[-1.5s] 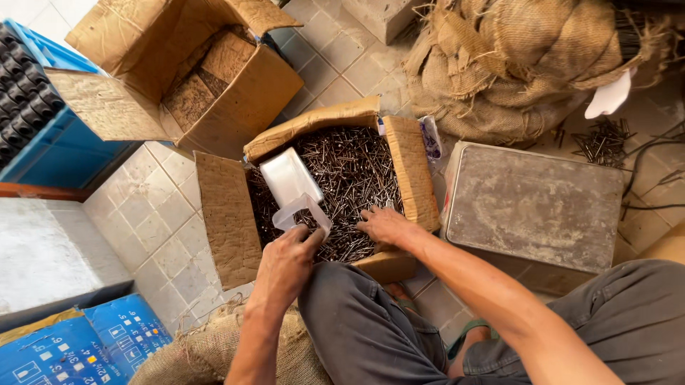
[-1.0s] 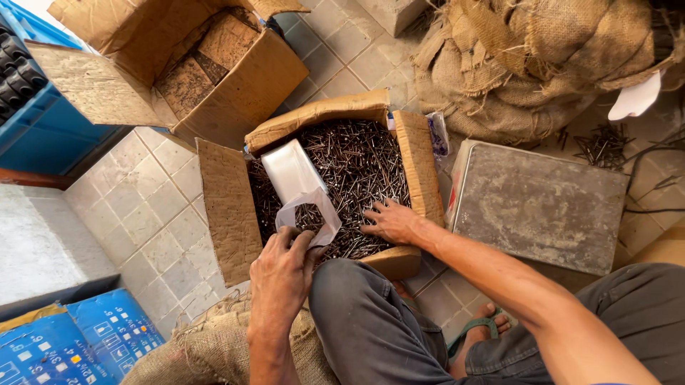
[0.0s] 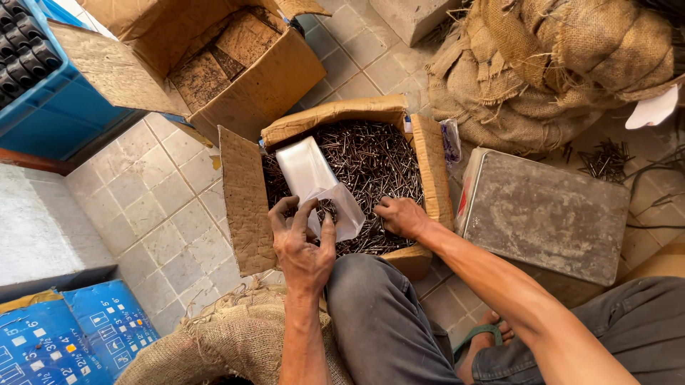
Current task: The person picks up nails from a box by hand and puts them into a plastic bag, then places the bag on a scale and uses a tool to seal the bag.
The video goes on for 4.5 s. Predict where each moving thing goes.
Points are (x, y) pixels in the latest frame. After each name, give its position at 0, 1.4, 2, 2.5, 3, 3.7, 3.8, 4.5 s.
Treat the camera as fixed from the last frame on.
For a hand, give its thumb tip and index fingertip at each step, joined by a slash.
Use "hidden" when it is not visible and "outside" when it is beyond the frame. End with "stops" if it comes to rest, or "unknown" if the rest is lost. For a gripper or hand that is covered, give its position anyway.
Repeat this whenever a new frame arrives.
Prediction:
clear plastic bag of nails: (336, 214) (328, 218) (325, 214) (330, 211) (336, 212) (584, 225) (592, 222) (604, 228)
handful of dark nails: (382, 217) (328, 211) hidden hidden hidden hidden hidden hidden
left hand: (325, 216)/(318, 200) (323, 229)/(314, 188) (318, 229)/(317, 192) (317, 227)/(327, 200) (316, 223)/(314, 227) (554, 208)/(536, 208) (567, 200)/(549, 199) (581, 210)/(567, 208)
right hand: (389, 215)/(379, 215) (328, 214)/(317, 202) (339, 192)/(320, 186) (358, 195)/(350, 202) (366, 194)/(370, 181) (624, 232)/(639, 233) (632, 240)/(645, 244) (655, 240)/(668, 245)

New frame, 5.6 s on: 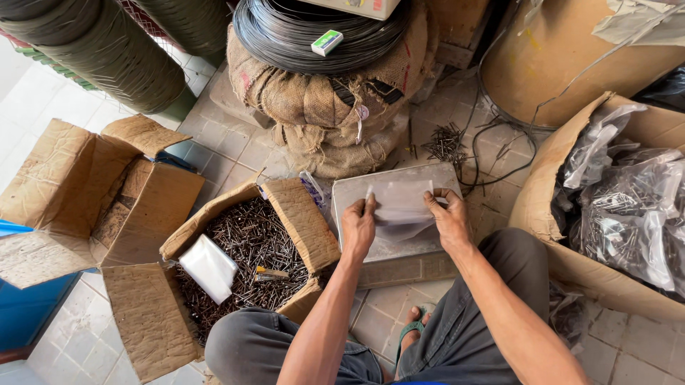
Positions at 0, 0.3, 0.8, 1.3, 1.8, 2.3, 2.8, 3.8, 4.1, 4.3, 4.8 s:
clear plastic bag of nails: (400, 210) (395, 211) (402, 224) (401, 227) (399, 229) (400, 229) (398, 230) (396, 229) (399, 230) (402, 229) (406, 227)
left hand: (376, 197)/(382, 212) (366, 209)/(362, 199) (387, 228)/(384, 225) (377, 216)/(376, 226) (372, 220)/(368, 221) (387, 231)/(377, 237) (381, 220)/(381, 234) (378, 215)/(376, 232) (381, 218)/(376, 235) (396, 225)/(394, 217) (402, 235)/(401, 230)
right hand: (425, 191)/(428, 194) (421, 206)/(413, 201) (419, 227)/(423, 223) (416, 220)/(416, 211) (420, 241)/(412, 232) (416, 223)/(422, 231) (418, 230)/(411, 227) (411, 227)/(408, 218) (415, 225)/(412, 219) (413, 223)/(409, 217) (414, 224)/(415, 215)

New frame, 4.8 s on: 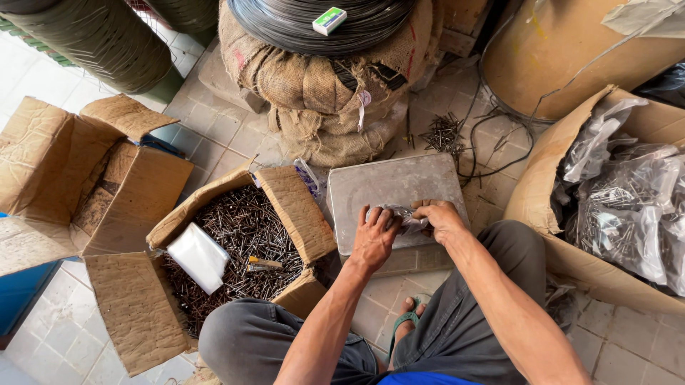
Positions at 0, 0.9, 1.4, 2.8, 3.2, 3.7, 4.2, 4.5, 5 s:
metal stapler with yellow tip: (264, 264) (264, 264) (269, 265) (449, 205) (466, 214) (438, 200) (420, 203) stops
left hand: (400, 226)/(399, 221) (402, 223)/(400, 222) (408, 225)/(407, 224) (404, 216)/(405, 213) (398, 213)/(399, 214) stops
right hand: (411, 214)/(412, 206) (425, 222)/(420, 219) (275, 273)/(279, 260) (450, 201)/(445, 197) (501, 189)/(465, 209) (435, 182)/(431, 201) (415, 189)/(418, 208) (407, 195)/(410, 209) (412, 191)/(417, 208)

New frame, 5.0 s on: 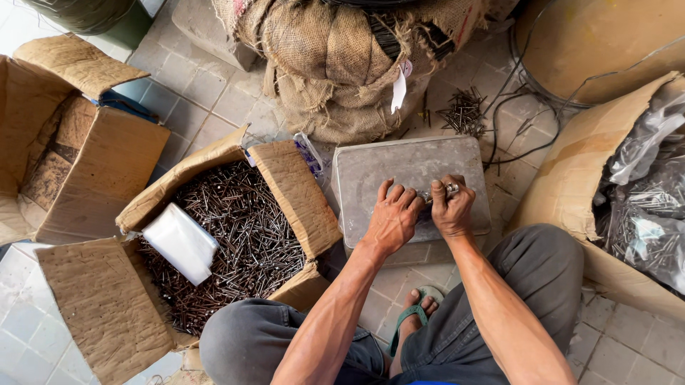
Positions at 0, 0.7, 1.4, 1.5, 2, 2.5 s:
clear plastic bag of nails: (424, 205) (402, 214) (399, 213) (409, 207) (413, 205) outside
metal stapler with yellow tip: (440, 192) (416, 197) (414, 185) (433, 178) (427, 198) outside
left hand: (419, 206)/(417, 208) (398, 217)/(394, 204) (396, 211)/(395, 206) (397, 211)/(394, 204) (419, 219)/(405, 177) (398, 212)/(378, 179)
right hand: (436, 180)/(438, 198) (408, 183)/(414, 201) (400, 174)/(412, 195) (424, 159)/(411, 179) (436, 203)/(429, 192) outside

